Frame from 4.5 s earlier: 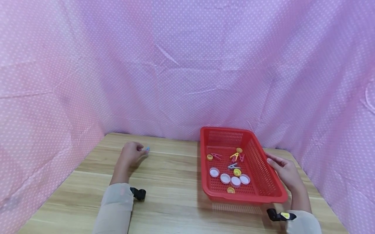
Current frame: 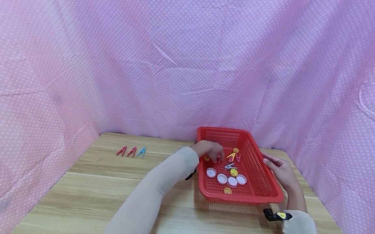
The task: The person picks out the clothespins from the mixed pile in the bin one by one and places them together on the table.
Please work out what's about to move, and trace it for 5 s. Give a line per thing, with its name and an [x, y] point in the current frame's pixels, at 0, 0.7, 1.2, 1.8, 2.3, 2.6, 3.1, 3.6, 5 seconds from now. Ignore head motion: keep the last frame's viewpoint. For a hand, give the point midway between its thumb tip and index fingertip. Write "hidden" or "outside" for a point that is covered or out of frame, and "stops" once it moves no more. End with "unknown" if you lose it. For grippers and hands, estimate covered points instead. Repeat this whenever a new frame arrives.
pinkish-red clothespin: [219, 158] [221, 159] [222, 160] [224, 155] [222, 150] [220, 148] [217, 144] [212, 139] [165, 137]
left hand: [219, 164] [221, 162] [221, 163] [222, 161] [221, 155] [219, 153] [215, 149] [208, 144] [163, 142]

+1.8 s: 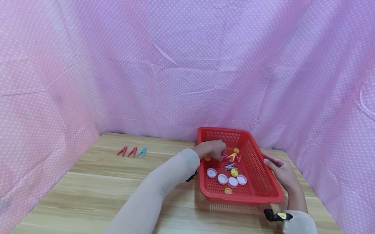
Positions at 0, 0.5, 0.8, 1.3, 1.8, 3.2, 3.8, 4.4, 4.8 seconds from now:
pinkish-red clothespin: [224, 155] [223, 151] [221, 148] [217, 144] [212, 140] [166, 138] [159, 144] [152, 148] [153, 150]
left hand: [222, 161] [221, 155] [219, 153] [216, 149] [209, 144] [163, 142] [155, 150] [149, 154] [151, 157]

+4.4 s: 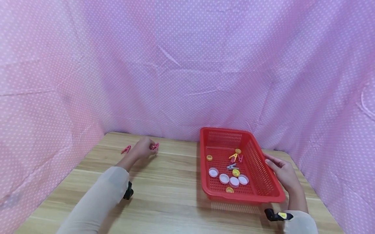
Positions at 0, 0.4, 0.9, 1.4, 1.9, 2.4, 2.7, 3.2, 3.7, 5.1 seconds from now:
left hand: [153, 153] [154, 156] [154, 156] [156, 157] [159, 148] [173, 141] [185, 138] [206, 139] [222, 147] [231, 173]

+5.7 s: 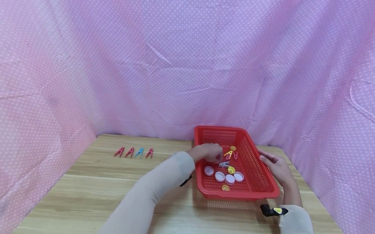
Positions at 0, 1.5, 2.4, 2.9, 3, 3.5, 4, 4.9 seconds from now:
grey clothespin: [224, 164] [220, 166] [220, 162] [221, 162] [221, 162] [221, 161] [223, 153] [213, 142]
left hand: [218, 165] [218, 167] [221, 167] [220, 165] [220, 166] [219, 166] [223, 157] [212, 146]

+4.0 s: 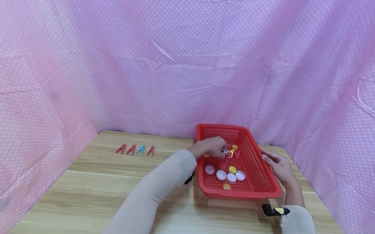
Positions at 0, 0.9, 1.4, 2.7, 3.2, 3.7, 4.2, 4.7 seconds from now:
grey clothespin: [225, 152] [215, 141] [204, 138] [160, 145] [142, 147] [130, 147] [120, 151] [117, 155]
left hand: [225, 156] [214, 144] [203, 142] [159, 148] [142, 149] [129, 149] [119, 154] [114, 159]

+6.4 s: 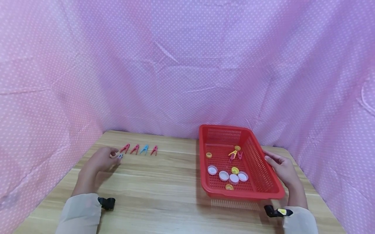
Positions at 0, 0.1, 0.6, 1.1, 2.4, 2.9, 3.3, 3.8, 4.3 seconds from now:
left hand: [116, 157] [117, 156] [128, 151] [145, 151] [196, 144] [218, 149] [226, 156] [228, 164] [231, 166]

